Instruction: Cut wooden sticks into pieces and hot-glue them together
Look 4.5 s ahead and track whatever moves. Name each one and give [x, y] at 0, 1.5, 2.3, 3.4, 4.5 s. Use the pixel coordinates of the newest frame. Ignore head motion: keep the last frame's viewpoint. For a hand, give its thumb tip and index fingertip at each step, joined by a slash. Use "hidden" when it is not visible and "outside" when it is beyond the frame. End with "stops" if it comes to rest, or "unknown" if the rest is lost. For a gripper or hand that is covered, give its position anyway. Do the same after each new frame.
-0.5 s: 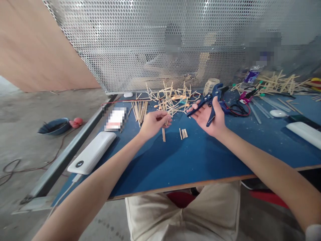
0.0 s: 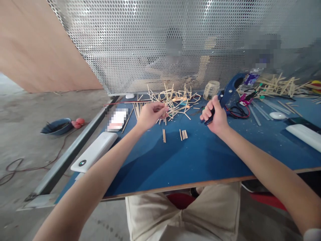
blue pipe cutter: [225, 95] [228, 95] [204, 106] [195, 111] [192, 121]
long wooden stick: hidden [180, 93] [179, 123] [184, 126] [178, 118]
short wooden stick pieces: [165, 113] hidden [177, 122] [181, 132] [176, 130]
left hand: [169, 110]/[169, 110] [183, 95]/[181, 94] [182, 124]/[181, 121] [184, 136]/[184, 135] [181, 131]/[181, 129]
right hand: [215, 95]/[212, 110] [212, 99]/[211, 113] [189, 119]/[187, 120] [185, 123]/[185, 122] [197, 124]/[192, 119]

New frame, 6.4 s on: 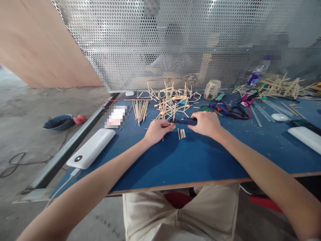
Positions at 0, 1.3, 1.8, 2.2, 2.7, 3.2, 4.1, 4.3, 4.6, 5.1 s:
blue pipe cutter: [187, 121] [189, 119] [197, 106] [198, 116] [195, 106] [192, 119] [188, 125] stops
short wooden stick pieces: [172, 125] [169, 125] [169, 124] [169, 122] [169, 122] [171, 127] [175, 131] stops
left hand: [176, 128]/[174, 129] [175, 127]/[173, 129] [175, 127]/[171, 130] [174, 124]/[173, 127] [175, 125]/[174, 126] [177, 130]/[176, 131] [180, 133]/[180, 133] stops
right hand: [190, 125]/[193, 121] [194, 124]/[192, 120] [193, 117]/[192, 116] [196, 127]/[190, 119] [197, 111]/[200, 119] [201, 125]/[193, 117] [197, 131]/[191, 127] stops

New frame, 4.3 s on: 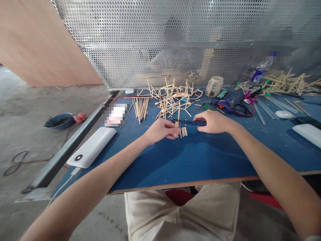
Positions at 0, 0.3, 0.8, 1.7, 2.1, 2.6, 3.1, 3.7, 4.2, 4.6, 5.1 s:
blue pipe cutter: [191, 123] [191, 122] [190, 123] [188, 123] [187, 123] [189, 119] [190, 115] [190, 127] [193, 123] stops
long wooden stick: [179, 119] [178, 119] [178, 119] [176, 119] [176, 119] [176, 135] [175, 152] [175, 152] [171, 153] [171, 154] [182, 120]
short wooden stick pieces: [176, 129] [176, 128] [176, 129] [174, 129] [174, 128] [175, 129] [172, 125] [170, 118] [171, 117] [172, 118] [174, 119]
left hand: [182, 131]/[182, 131] [182, 130]/[181, 132] [182, 131]/[181, 132] [180, 131]/[178, 132] [180, 130]/[177, 132] [180, 131]/[179, 133] [177, 127]/[175, 129] [175, 120]/[174, 120] [175, 119]/[176, 116] [176, 119]/[176, 118] [181, 124]/[181, 125]
right hand: [199, 129]/[194, 125] [199, 128]/[196, 126] [198, 129]/[195, 127] [194, 128]/[197, 127] [188, 126]/[197, 127] [192, 122]/[204, 125] [192, 117]/[203, 124] [183, 134]/[181, 129] [174, 150]/[175, 150] [174, 149]/[176, 152] [182, 121]/[181, 119]

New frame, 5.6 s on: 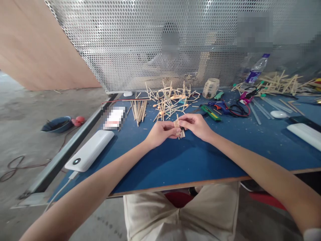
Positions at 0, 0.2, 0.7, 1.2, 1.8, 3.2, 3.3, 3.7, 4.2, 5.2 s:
long wooden stick: [178, 123] [179, 125] [177, 124] [177, 127] [179, 128] [178, 127] [179, 127] [182, 116] [178, 121] [179, 123]
left hand: [181, 131]/[181, 131] [182, 133]/[180, 134] [181, 131]/[181, 131] [181, 131]/[181, 130] [181, 133]/[183, 131] [182, 132]/[179, 132] [182, 133]/[180, 133] [175, 129]/[169, 133] [175, 126]/[175, 124] [172, 123]/[174, 124]
right hand: [178, 124]/[177, 123] [179, 125]/[177, 124] [181, 128]/[176, 115] [181, 138]/[173, 114] [181, 140]/[173, 118] [180, 122]/[178, 122] [179, 123]/[178, 124] [190, 111]/[188, 111] [184, 121]/[184, 120] [188, 123]/[188, 121]

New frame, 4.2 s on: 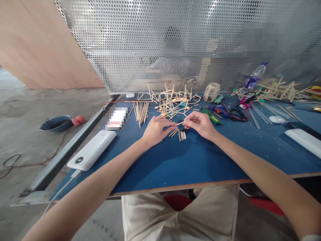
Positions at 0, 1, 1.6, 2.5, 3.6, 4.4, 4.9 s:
blue pipe cutter: [194, 131] [194, 131] [204, 129] [200, 128] stops
green utility knife: [212, 116] [212, 116] [212, 116] [207, 103] [179, 128] [178, 144] [179, 145]
long wooden stick: [181, 123] [181, 125] [174, 143] [166, 141] [169, 142] [166, 151] [166, 151]
left hand: [177, 128]/[177, 126] [174, 125]/[176, 126] [172, 139]/[173, 141] [167, 138]/[166, 139] [170, 140]/[169, 141] [165, 148]/[164, 149] [166, 148]/[165, 149]
right hand: [186, 123]/[186, 122] [190, 125]/[190, 123] [225, 136]/[224, 131] [213, 104]/[212, 106] [194, 139]/[186, 136] [189, 149]/[178, 142] [189, 149]/[179, 143]

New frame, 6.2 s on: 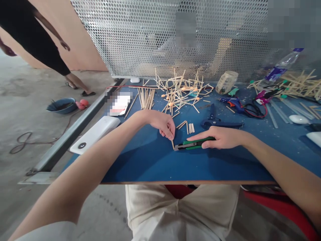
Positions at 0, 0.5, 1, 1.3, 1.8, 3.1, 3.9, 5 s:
blue pipe cutter: [215, 122] [215, 122] [215, 122] [215, 122] [215, 122] [224, 101] [212, 112] [212, 112]
green utility knife: [194, 144] [191, 141] [192, 143] [193, 143] [194, 146] [211, 110] [195, 134] [186, 141]
right hand: [202, 147]/[188, 139] [199, 145]/[186, 137] [200, 146]/[187, 138] [201, 147]/[187, 139] [202, 148]/[189, 141] [211, 116]/[215, 112] [198, 138]/[185, 126] [189, 146]/[180, 136]

